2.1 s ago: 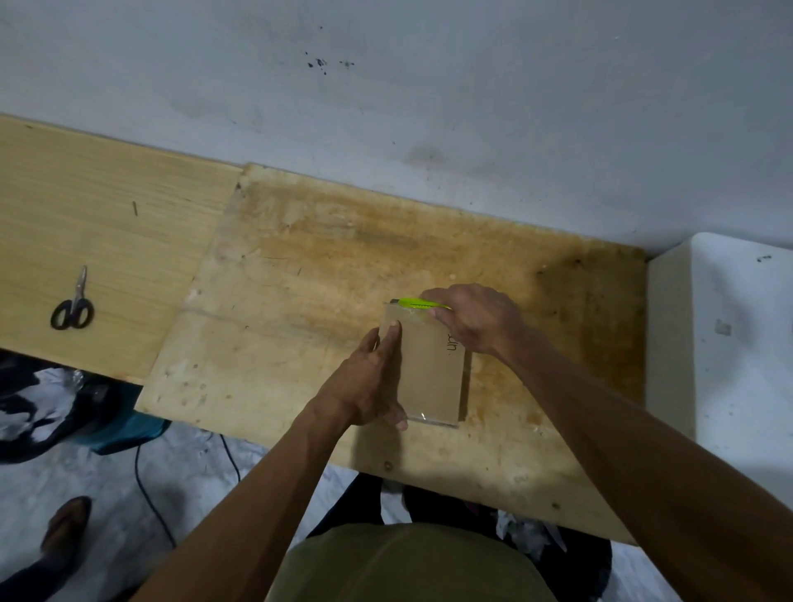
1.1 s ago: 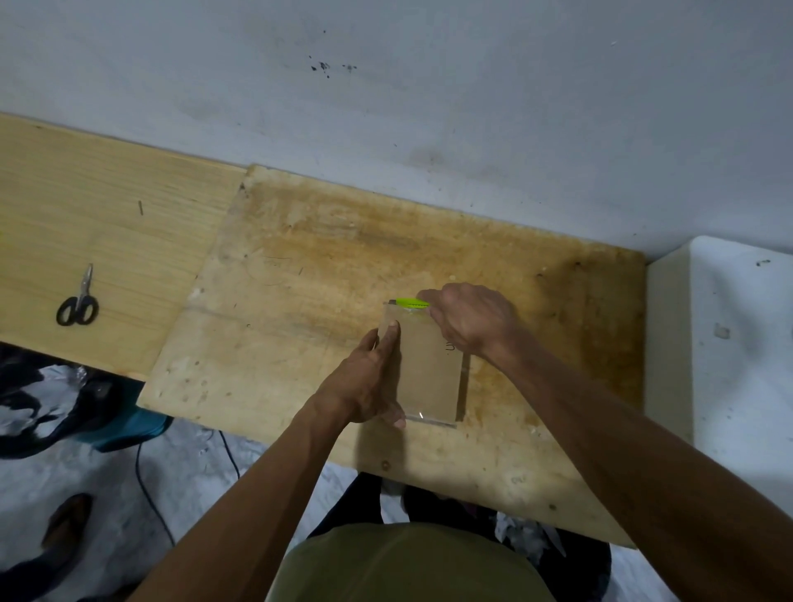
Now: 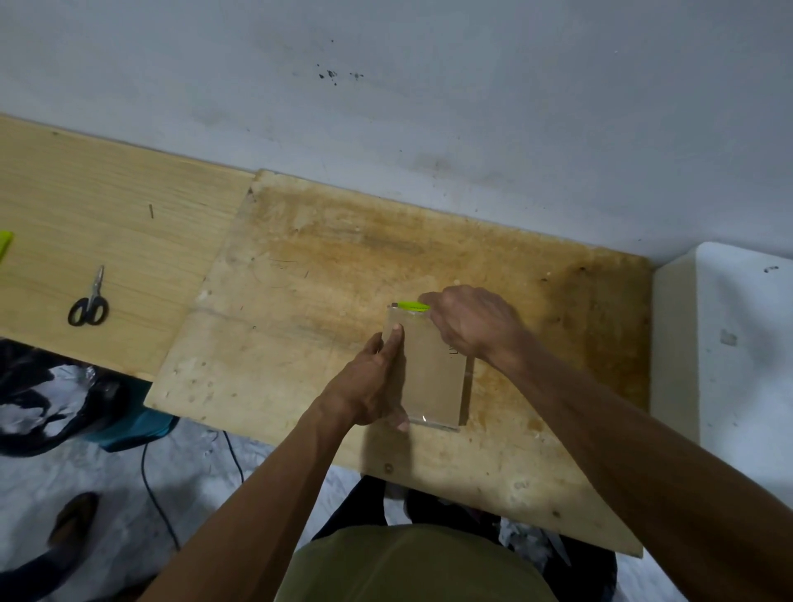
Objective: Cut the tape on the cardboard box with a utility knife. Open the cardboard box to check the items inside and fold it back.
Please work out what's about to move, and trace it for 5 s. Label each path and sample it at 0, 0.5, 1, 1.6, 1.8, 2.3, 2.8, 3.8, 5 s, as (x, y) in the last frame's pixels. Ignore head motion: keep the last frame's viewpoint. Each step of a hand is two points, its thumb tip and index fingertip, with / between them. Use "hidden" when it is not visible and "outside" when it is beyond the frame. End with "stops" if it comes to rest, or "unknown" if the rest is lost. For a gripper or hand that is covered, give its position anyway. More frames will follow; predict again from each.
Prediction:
green and yellow utility knife: (423, 307) (425, 307) (437, 310) (475, 321) (484, 322) (502, 324) (528, 323) (516, 411) (531, 392)
left hand: (415, 423)/(403, 323) (414, 419)/(402, 321) (407, 428)/(395, 319) (425, 402)/(416, 326) (420, 406)/(406, 327) (422, 409)/(409, 325) (409, 428)/(397, 318) (417, 405)/(438, 301) (428, 439)/(414, 317)
right hand: (429, 302)/(424, 302) (436, 303)/(433, 305) (453, 303)/(450, 308) (472, 305)/(476, 313) (479, 313)/(479, 315) (497, 315)/(495, 317) (513, 328)/(515, 316) (446, 406)/(473, 426) (519, 389)/(524, 399)

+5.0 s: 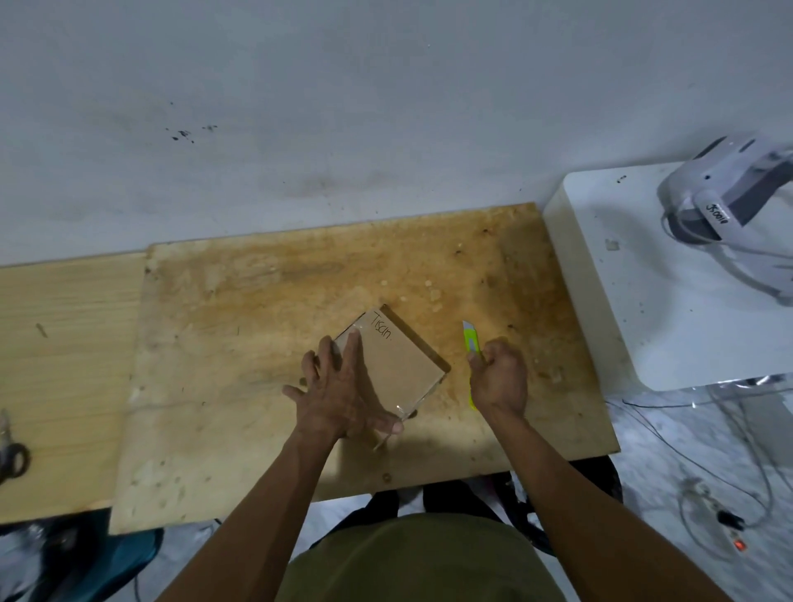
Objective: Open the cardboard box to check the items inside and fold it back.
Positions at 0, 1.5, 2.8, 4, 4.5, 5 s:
small brown cardboard box: (384, 372) (365, 391) (364, 384) (358, 344) (361, 352) (357, 355)
green and yellow utility knife: (473, 354) (455, 354) stops
left hand: (407, 434)/(354, 329) (286, 395)/(289, 400) (328, 420)/(314, 363) (309, 288)/(279, 257) (346, 351)/(305, 298) (356, 418)/(314, 336)
right hand: (471, 355)/(479, 361) (448, 394)/(443, 380) (412, 378)/(412, 341) (411, 260)/(406, 242) (403, 305)/(410, 281) (386, 382)/(413, 323)

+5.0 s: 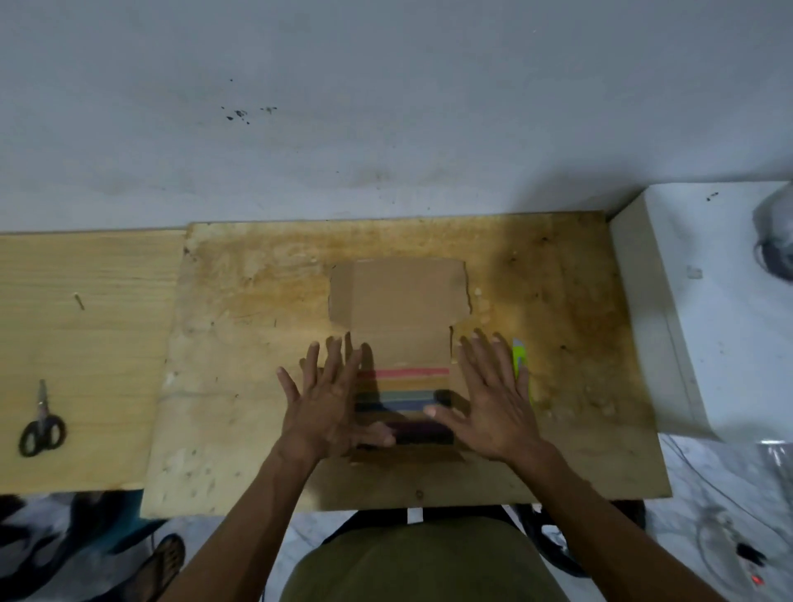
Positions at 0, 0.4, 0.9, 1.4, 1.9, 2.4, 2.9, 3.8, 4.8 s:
small brown cardboard box: (401, 369) (401, 386) (399, 381) (392, 357) (391, 353) (391, 348) (389, 371) (387, 417) (387, 424)
left hand: (397, 437)/(357, 342) (388, 497)/(331, 392) (394, 465)/(328, 368) (382, 427)/(322, 348) (354, 316)/(324, 296) (316, 267)/(319, 265) (310, 311)/(326, 320) (337, 398)/(322, 389) (345, 415)/(296, 394)
right hand: (432, 403)/(464, 339) (429, 473)/(476, 395) (425, 445)/(465, 370) (419, 420)/(462, 355) (443, 296)/(472, 274) (449, 256)/(446, 259) (464, 306)/(458, 301) (441, 384)/(465, 369) (437, 412)/(492, 376)

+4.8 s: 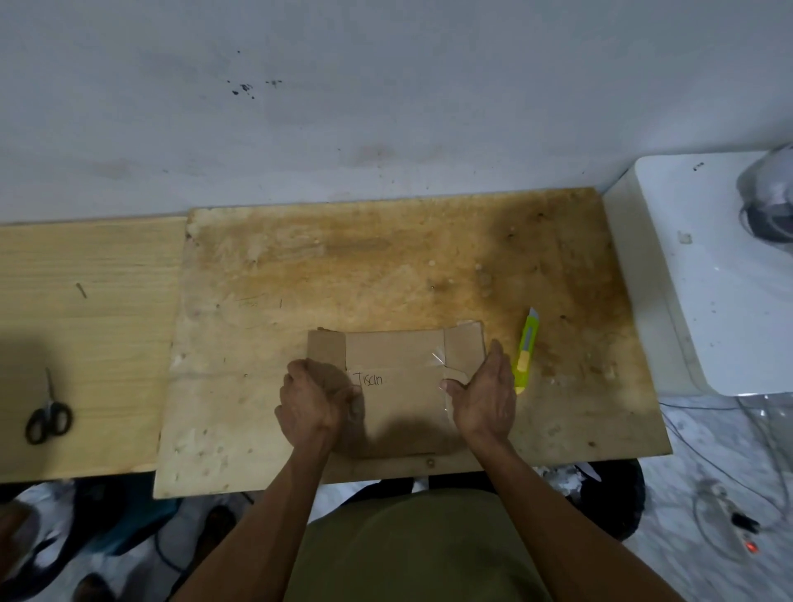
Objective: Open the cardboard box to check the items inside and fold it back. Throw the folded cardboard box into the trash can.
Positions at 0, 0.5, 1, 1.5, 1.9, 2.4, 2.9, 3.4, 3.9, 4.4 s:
small brown cardboard box: (396, 395) (400, 393) (399, 398) (399, 395) (449, 391) (635, 514) outside (638, 567) (587, 496) (620, 513)
left hand: (355, 388)/(306, 370) (381, 371)/(366, 378) (381, 374)/(345, 368) (377, 371)/(350, 369) (437, 351)/(397, 337) (643, 489)/(619, 439) outside (663, 538)/(627, 515) (593, 471)/(576, 470) (626, 487)/(610, 476)
right hand: (445, 382)/(497, 345) (416, 390)/(439, 358) (422, 382)/(456, 362) (422, 379)/(449, 367) (477, 381)/(509, 364) (690, 525)/(715, 521) outside (685, 585)/(671, 577) (624, 511)/(600, 509) (657, 533)/(641, 529)

